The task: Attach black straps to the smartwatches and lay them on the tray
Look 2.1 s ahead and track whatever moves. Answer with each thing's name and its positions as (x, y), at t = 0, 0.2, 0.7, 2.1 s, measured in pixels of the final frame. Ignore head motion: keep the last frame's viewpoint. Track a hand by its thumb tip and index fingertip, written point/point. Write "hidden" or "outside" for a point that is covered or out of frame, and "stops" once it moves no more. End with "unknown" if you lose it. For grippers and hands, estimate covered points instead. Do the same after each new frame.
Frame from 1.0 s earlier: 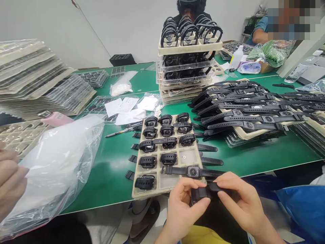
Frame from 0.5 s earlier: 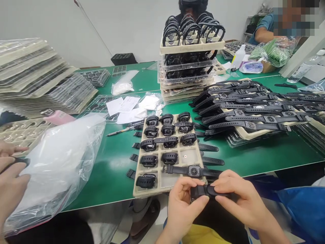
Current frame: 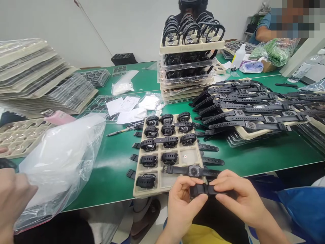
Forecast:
left hand: (204, 195)/(192, 188) (208, 197)/(198, 189) (205, 195)/(194, 187) (209, 200)/(206, 188)

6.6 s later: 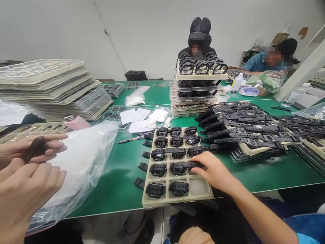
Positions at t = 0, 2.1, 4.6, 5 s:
black smartwatch with strap: (196, 166) (196, 161) (165, 112) (164, 111)
beige tray of buckled watches: (177, 164) (176, 163) (153, 112) (152, 114)
left hand: (32, 163)/(70, 151) (141, 189)/(144, 179) (138, 110)/(142, 112) (139, 154)/(136, 150)
right hand: (195, 168)/(191, 161) (206, 174)/(205, 180) (233, 178)/(231, 178) (232, 178)/(229, 177)

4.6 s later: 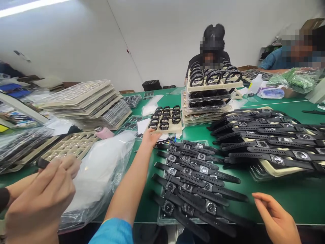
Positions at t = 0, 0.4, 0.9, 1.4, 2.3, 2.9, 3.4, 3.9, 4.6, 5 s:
black smartwatch with strap: (200, 146) (200, 146) (201, 144) (201, 141) (213, 219) (223, 220) (219, 220) (219, 221) (224, 216) (223, 217)
left hand: (152, 121)/(155, 122) (152, 166)/(150, 162) (65, 167)/(72, 155) unknown
right hand: (254, 199)/(251, 197) (252, 199)/(248, 196) (197, 143)/(200, 143) (201, 142)/(203, 140) (235, 224)/(224, 212) (229, 202)/(224, 205) (224, 215)/(219, 209) (224, 206)/(227, 206) (228, 202)/(231, 206) (227, 204)/(229, 205)

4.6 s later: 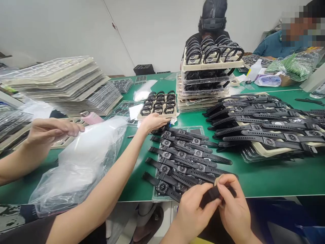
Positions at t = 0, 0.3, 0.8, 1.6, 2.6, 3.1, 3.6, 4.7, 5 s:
black smartwatch with strap: (215, 194) (213, 195) (200, 192) (208, 184) hidden hidden (206, 192) (212, 212) (213, 215)
left hand: (217, 199)/(216, 189) (217, 199)/(216, 189) (191, 179)/(192, 169) (201, 188)/(205, 180) unknown

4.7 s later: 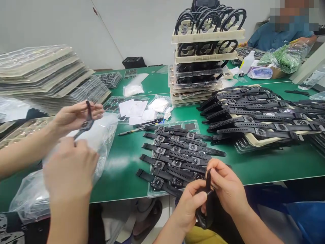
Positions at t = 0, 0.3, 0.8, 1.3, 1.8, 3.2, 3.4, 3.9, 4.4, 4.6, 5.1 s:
black smartwatch with strap: (206, 203) (207, 205) (205, 204) (204, 200) (204, 195) (210, 189) (213, 192) (216, 194) (217, 193) (218, 191) (215, 189)
left hand: (206, 195)/(211, 190) (203, 191)/(210, 189) (202, 192)/(210, 195) (199, 189)/(207, 193) (200, 189)/(207, 194) (214, 202)/(212, 193) (216, 199)/(213, 192) (215, 204)/(217, 195) (214, 204)/(222, 193) (214, 203)/(221, 193) (210, 199)/(214, 196)
right hand: (210, 168)/(209, 174) (207, 162)/(206, 166) (198, 177)/(197, 167) (202, 167)/(206, 158) (204, 164)/(207, 158) (213, 174)/(206, 168) (216, 194)/(208, 181) (218, 184)/(215, 189) (219, 184)/(215, 188) (219, 182)/(214, 188) (218, 181)/(211, 184)

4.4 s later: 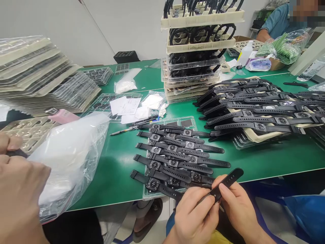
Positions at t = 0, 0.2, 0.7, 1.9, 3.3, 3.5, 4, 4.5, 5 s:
black smartwatch with strap: (216, 194) (217, 192) (214, 190) (214, 192) (202, 198) (201, 193) (204, 197) (206, 195) (208, 196)
left hand: (213, 206)/(221, 196) (213, 205)/(220, 196) (209, 201)/(213, 198) (208, 198)/(216, 202) (197, 190)/(207, 178) (194, 181)/(203, 178) (207, 207)/(208, 192) (198, 193)/(201, 183) (215, 209)/(206, 190)
right hand: (218, 185)/(214, 189) (218, 182)/(213, 188) (217, 181)/(209, 184) (213, 185)/(211, 188) (210, 175)/(203, 161) (205, 197)/(203, 179) (209, 204)/(204, 190) (212, 203)/(207, 189) (216, 194)/(207, 182)

